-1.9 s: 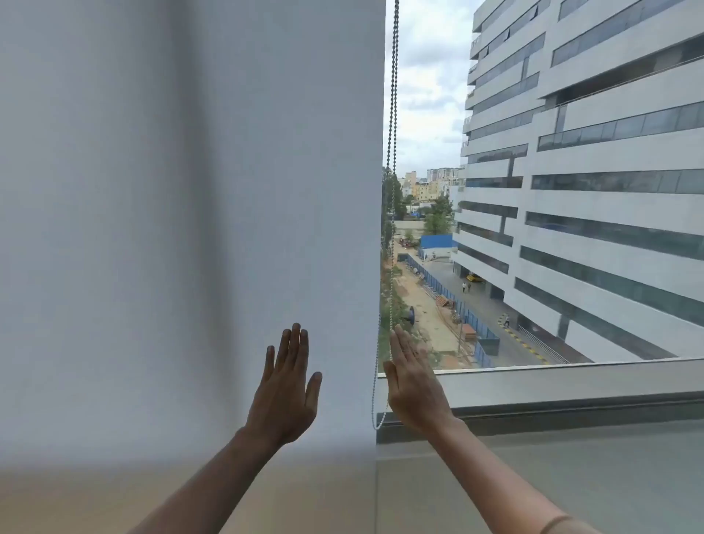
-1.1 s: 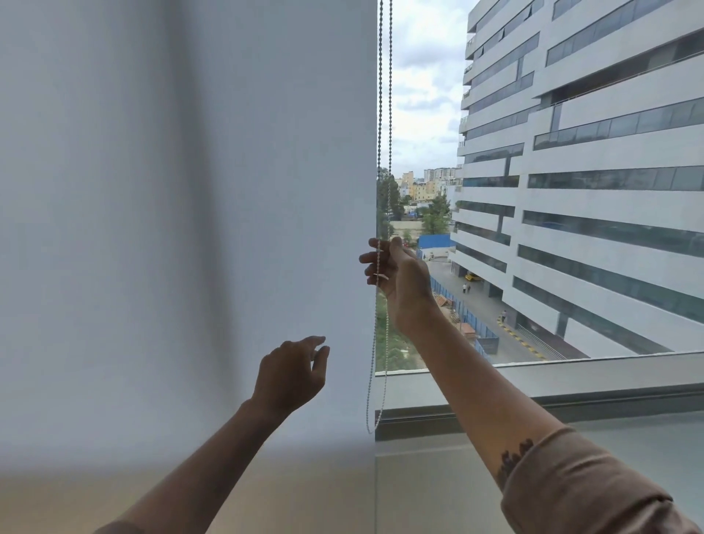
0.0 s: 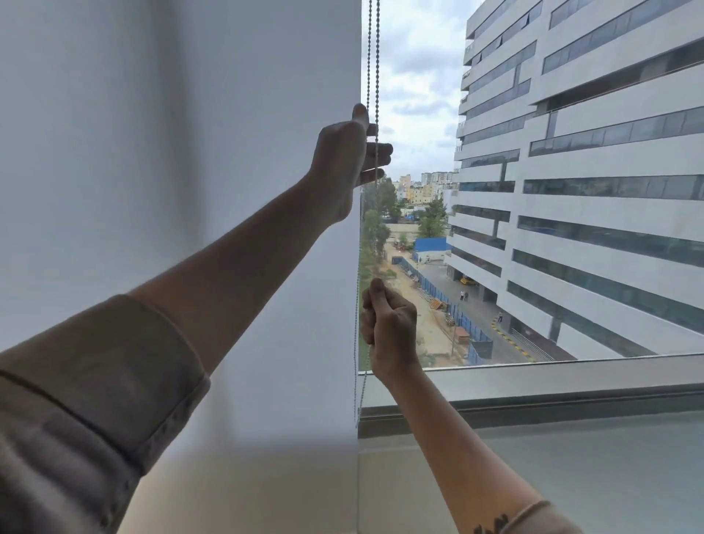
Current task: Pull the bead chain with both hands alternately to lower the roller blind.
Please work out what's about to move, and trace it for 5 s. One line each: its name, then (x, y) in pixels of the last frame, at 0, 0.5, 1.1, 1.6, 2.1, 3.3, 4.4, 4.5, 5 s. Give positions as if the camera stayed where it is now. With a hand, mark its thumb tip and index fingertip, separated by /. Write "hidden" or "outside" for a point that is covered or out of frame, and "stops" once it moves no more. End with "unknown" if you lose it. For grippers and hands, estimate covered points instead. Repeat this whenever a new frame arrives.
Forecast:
white bead chain loop: (375, 231) (367, 247) (361, 235) (361, 231) (365, 230) (357, 220) (366, 215) stops
white roller blind: (179, 264) (184, 265) (169, 265) (175, 256) (169, 244) (174, 227) (169, 208) (171, 205) (167, 195)
left hand: (356, 116)/(377, 138) (350, 122)/(366, 160) (353, 156)/(353, 210) (353, 233)/(359, 282) (355, 284)/(343, 329) (316, 115)/(359, 141) (351, 183)/(388, 215) (353, 196)/(389, 229) (356, 263)/(348, 312)
right hand: (374, 285)/(366, 307) (368, 338)/(366, 364) (388, 290)/(371, 295) (374, 173)/(352, 182) (369, 126)/(351, 143) (358, 243)/(364, 278) (377, 200)/(355, 211) (378, 179)/(353, 191) (376, 112)/(346, 121)

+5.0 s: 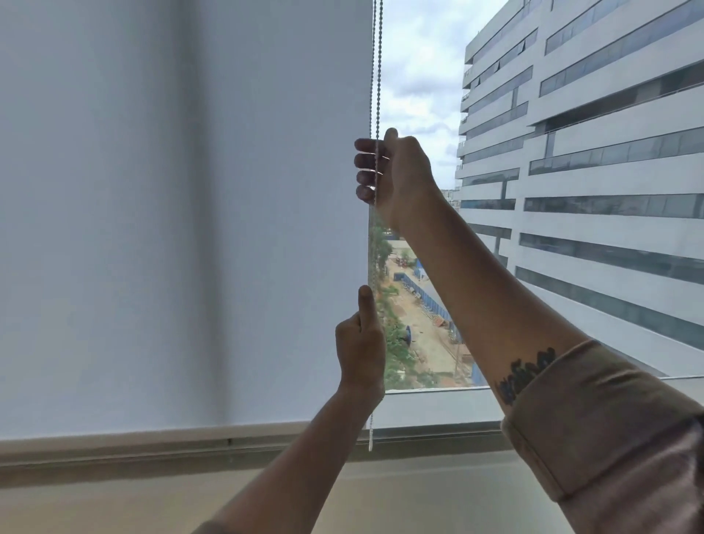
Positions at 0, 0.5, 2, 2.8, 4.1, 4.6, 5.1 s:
white bead chain loop: (374, 237) (374, 249) (367, 260) (370, 234) (380, 256) (382, 235) (373, 242)
white roller blind: (185, 220) (181, 213) (182, 188) (175, 166) (162, 135) (171, 123) (176, 108)
left hand: (366, 287)/(358, 336) (366, 330)/(366, 386) (351, 136)/(363, 186) (361, 244)/(395, 277) (372, 375)/(364, 434) (337, 317)/(367, 344) (342, 158)/(381, 189)
right hand: (387, 144)/(358, 153) (383, 167)/(375, 189) (369, 310)/(359, 340) (375, 239)/(360, 259) (382, 215)/(387, 229) (376, 259)/(377, 286) (369, 314)/(367, 340)

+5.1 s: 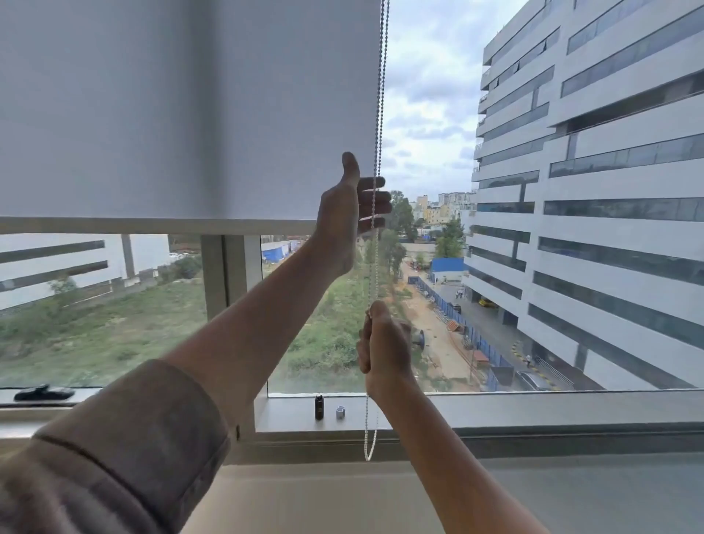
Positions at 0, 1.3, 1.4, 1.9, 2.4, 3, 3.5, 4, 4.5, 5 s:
white bead chain loop: (375, 242) (370, 235) (369, 235) (373, 245) (379, 246) (373, 229) (363, 242) (368, 240) (371, 229) (371, 243)
white roller blind: (189, 116) (189, 82) (188, 80) (177, 64) (176, 54) (194, 40) (303, 22) hidden hidden hidden
left hand: (344, 161)/(383, 191) (362, 264)/(378, 307) (364, 275)/(367, 322) (364, 334)/(356, 381) (367, 382)/(361, 427) (333, 234)/(364, 258) (349, 127)/(390, 167) (356, 174)/(360, 223) (363, 237)/(389, 276) (370, 309)/(364, 360)
right hand: (370, 313)/(367, 337) (378, 247)/(362, 254) (379, 218)/(359, 225) (383, 150)/(358, 155) (383, 194)/(387, 206) (370, 249)/(366, 271) (358, 324)/(358, 347) (357, 348)/(356, 369) (376, 243)/(362, 253) (380, 170)/(357, 179)

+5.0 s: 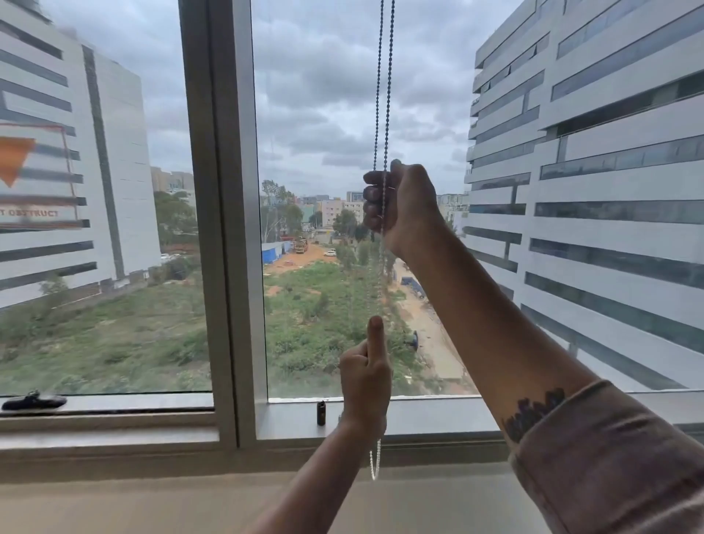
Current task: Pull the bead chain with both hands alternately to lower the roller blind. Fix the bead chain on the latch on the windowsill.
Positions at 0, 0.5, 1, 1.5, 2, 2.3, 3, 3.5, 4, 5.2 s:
white bead chain loop: (382, 248) (384, 238) (377, 233) (368, 235) (372, 235) (370, 230) (375, 231) (378, 256) (383, 254) (389, 280)
left hand: (382, 315)/(375, 368) (387, 362)/(386, 419) (334, 316)/(372, 344) (342, 172)/(386, 205) (359, 187)/(372, 235) (361, 231)/(368, 284) (370, 266)/(363, 316) (372, 270)/(367, 324) (380, 281)/(386, 332) (391, 433)/(397, 423)
right hand: (391, 173)/(368, 182) (390, 188)/(392, 215) (376, 263)/(377, 288) (364, 332)/(360, 356) (360, 367)/(360, 392) (352, 381)/(357, 406) (382, 182)/(358, 194) (389, 143)/(388, 178) (394, 169)/(404, 208) (386, 403)/(381, 412)

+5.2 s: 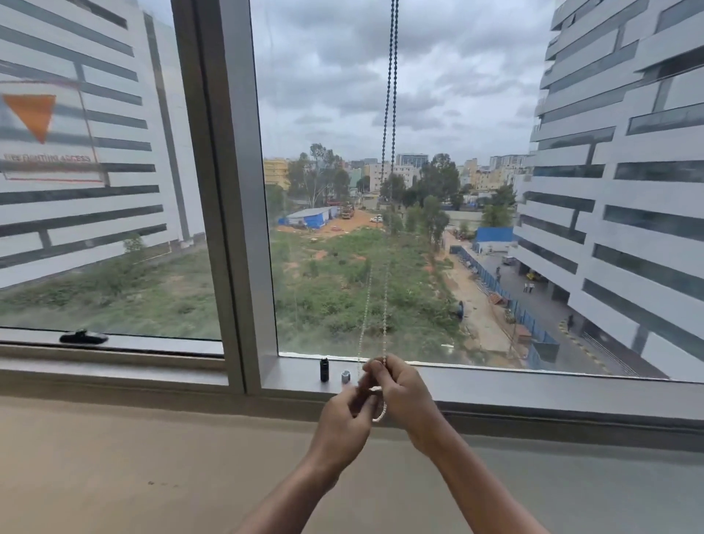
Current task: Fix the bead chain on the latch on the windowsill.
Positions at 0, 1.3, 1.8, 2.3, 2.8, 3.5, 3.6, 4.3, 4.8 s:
white bead chain loop: (385, 237) (417, 260) (408, 262) (378, 273) (363, 275) (395, 283) (392, 283) (363, 277) (386, 277)
small black latch body: (324, 370) (325, 366) (337, 380) (353, 414) (368, 423) (367, 415) (366, 413) (349, 407) (340, 401)
left hand: (374, 396)/(382, 386) (334, 374)/(329, 368) (339, 390)/(344, 374) (358, 427)/(358, 394) (382, 431)/(372, 398) (371, 422)/(369, 401) (368, 423)/(366, 400) (350, 413)/(349, 395) (343, 411)/(341, 394)
right hand: (373, 366)/(365, 374) (382, 393)/(371, 388) (368, 398)/(362, 397) (372, 406)/(358, 402) (381, 426)/(364, 407) (371, 422)/(362, 405) (370, 421)/(360, 405) (352, 417)/(344, 403) (345, 412)/(337, 398)

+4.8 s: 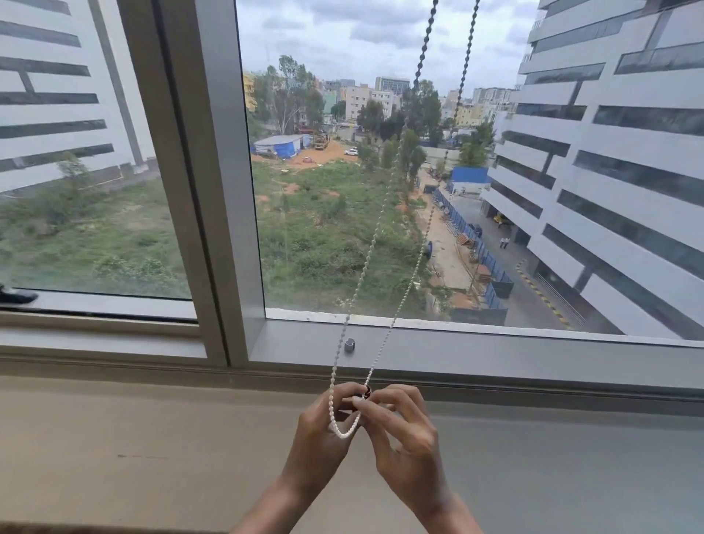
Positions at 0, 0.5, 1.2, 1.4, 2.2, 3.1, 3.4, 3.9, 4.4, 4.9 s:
white bead chain loop: (424, 237) (412, 229) (402, 222) (405, 218) (433, 225) (433, 224) (422, 223) stops
small black latch body: (363, 397) (346, 390) (315, 367) (316, 361) (344, 363) (344, 366) (341, 365) (342, 363) (342, 365) (346, 369)
left hand: (365, 407)/(363, 388) (354, 400)/(347, 378) (322, 381)/(315, 359) (322, 375)/(315, 352) (349, 374)/(342, 353) (348, 380)/(344, 357) (347, 376)/(342, 353) (348, 375)/(342, 351) (351, 376)/(327, 343) (354, 379)/(331, 343)
right hand: (368, 409)/(360, 394) (396, 375)/(390, 359) (355, 349)/(343, 339) (359, 348)/(349, 343) (364, 335)/(363, 327) (354, 342)/(346, 330) (351, 341)/(346, 331) (354, 342)/(352, 328) (354, 344)/(352, 331) (356, 348)/(351, 335)

